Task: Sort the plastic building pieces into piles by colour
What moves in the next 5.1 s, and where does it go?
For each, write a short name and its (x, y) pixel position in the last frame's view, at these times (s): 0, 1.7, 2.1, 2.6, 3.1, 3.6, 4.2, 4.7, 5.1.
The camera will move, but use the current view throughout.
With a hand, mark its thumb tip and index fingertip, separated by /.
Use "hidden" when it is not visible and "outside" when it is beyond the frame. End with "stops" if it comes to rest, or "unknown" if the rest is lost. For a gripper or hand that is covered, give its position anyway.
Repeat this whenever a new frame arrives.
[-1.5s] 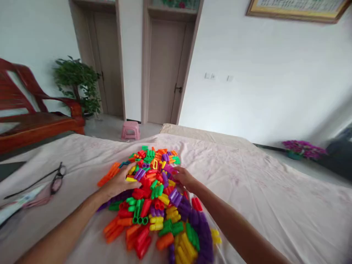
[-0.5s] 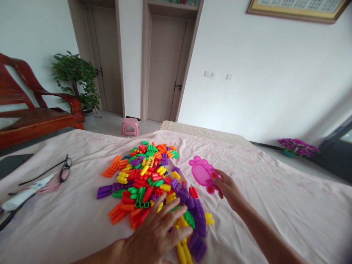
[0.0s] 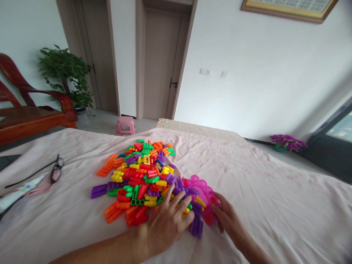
pink paw-shaped plastic piece: (201, 194) (162, 145) (144, 148) (180, 150) (188, 153) (177, 159) (172, 165) (177, 185) (159, 164)
heap of multicoloured building pieces: (144, 180) (143, 181) (134, 184) (135, 185) (140, 187) (142, 189) (135, 183) (133, 184) (130, 180)
left hand: (186, 226)/(192, 214) (150, 145)/(149, 145) (129, 151)/(128, 153) (108, 158)/(114, 154) (132, 161)/(136, 152) (130, 169)/(136, 158) (149, 222)/(164, 198) (153, 189)/(165, 178) (136, 172)/(143, 159)
right hand: (209, 203)/(208, 195) (170, 152)/(167, 146) (157, 159)/(151, 147) (188, 155)/(189, 149) (192, 160)/(194, 155) (187, 163)/(184, 156) (184, 167)/(179, 160) (177, 176)/(171, 172) (163, 161)/(158, 156)

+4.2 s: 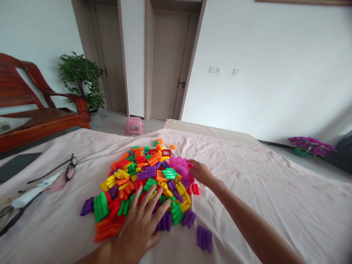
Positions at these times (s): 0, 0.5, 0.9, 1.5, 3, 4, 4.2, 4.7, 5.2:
pink paw-shaped plastic piece: (180, 168) (186, 189) (167, 167) (186, 161) (162, 150) (166, 166) (160, 164) (181, 146) (190, 156)
heap of multicoloured building pieces: (143, 185) (141, 186) (138, 183) (136, 185) (133, 188) (125, 184) (122, 183) (126, 188) (125, 190)
left hand: (156, 228)/(172, 203) (161, 192)/(173, 182) (144, 174)/(151, 162) (167, 226)/(179, 206) (131, 166)/(133, 156) (146, 183)/(151, 170) (142, 174)/(147, 166) (118, 160)/(121, 154) (105, 158)/(109, 154)
right hand: (193, 170)/(187, 163) (185, 181)/(179, 176) (171, 164)/(166, 159) (196, 166)/(193, 157) (175, 154)/(171, 145) (177, 169)/(172, 162) (173, 167)/(167, 160) (189, 151)/(188, 144) (195, 161)/(197, 155)

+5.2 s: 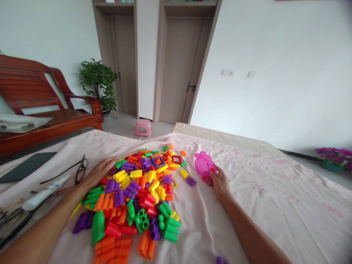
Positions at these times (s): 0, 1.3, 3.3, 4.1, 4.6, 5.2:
pink paw-shaped plastic piece: (203, 166) (205, 165) (215, 160) stops
heap of multicoloured building pieces: (132, 199) (169, 201) (172, 197) (171, 216) (174, 208) (188, 189)
left hand: (114, 162)/(118, 158) (182, 168)/(187, 163) (187, 155)/(189, 154) (136, 214)/(140, 183) outside/(157, 223) (196, 225)/(189, 187)
right hand: (210, 172)/(211, 165) (212, 170)/(213, 163) (222, 168)/(224, 163) (220, 170)/(221, 164) stops

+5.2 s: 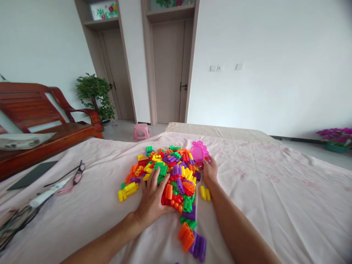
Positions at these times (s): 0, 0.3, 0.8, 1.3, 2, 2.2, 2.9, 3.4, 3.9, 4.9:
pink paw-shaped plastic piece: (199, 153) (199, 152) (198, 152) (198, 153) (202, 153) (199, 153) (188, 151) (188, 153) (171, 150) (147, 174)
heap of multicoloured building pieces: (168, 177) (165, 176) (163, 178) (159, 174) (166, 178) (168, 179) (166, 179) (165, 179) (163, 181) (163, 181)
purple three-tube building piece: (199, 246) (199, 246) (199, 240) (193, 232) (185, 221) stops
left hand: (174, 207)/(169, 176) outside/(198, 237) (196, 263)/(202, 262) (197, 200)/(198, 194) (137, 174)/(135, 166) (148, 169)/(147, 162) (145, 164)/(145, 160) (143, 164)/(145, 161) (132, 162)/(136, 157) (139, 165)/(142, 164)
right hand: (203, 160)/(205, 155) (203, 160)/(206, 155) (203, 160)/(206, 155) (203, 160)/(205, 155) (207, 160)/(210, 156) (204, 160)/(207, 156) (196, 162)/(194, 154) (199, 164)/(196, 156) (181, 155)/(184, 148) (193, 185)/(193, 173)

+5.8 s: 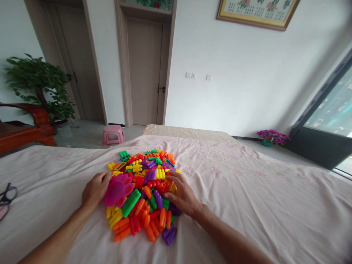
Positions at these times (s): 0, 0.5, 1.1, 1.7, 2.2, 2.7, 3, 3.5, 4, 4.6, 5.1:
pink paw-shaped plastic piece: (118, 190) (117, 193) (118, 193) (118, 193) (117, 193) (117, 194) (117, 195) (110, 205) stops
orange building piece: hidden hidden hidden hidden hidden hidden hidden (175, 159) (187, 162) (200, 165) (201, 166)
red building piece: hidden hidden hidden (165, 170) (167, 169) (170, 169) (167, 163) hidden hidden hidden hidden
right hand: (165, 196)/(166, 178) (164, 178)/(164, 173) (170, 170)/(166, 159) (164, 174)/(162, 167) unknown

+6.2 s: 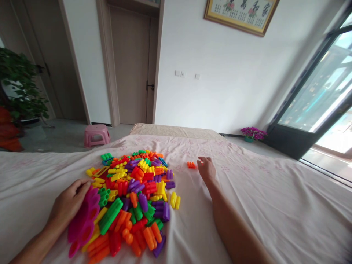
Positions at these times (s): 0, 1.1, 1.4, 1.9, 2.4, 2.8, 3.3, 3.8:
orange building piece: hidden (159, 170) (159, 170) (161, 170) (174, 170) (177, 173) (186, 164) (191, 164)
right hand: (199, 161)/(198, 158) (186, 166)/(186, 168) (171, 180)/(168, 177) (167, 180)/(167, 176) (177, 170)/(173, 167) (179, 169)/(179, 165) (189, 169)/(184, 160) (193, 167)/(190, 161)

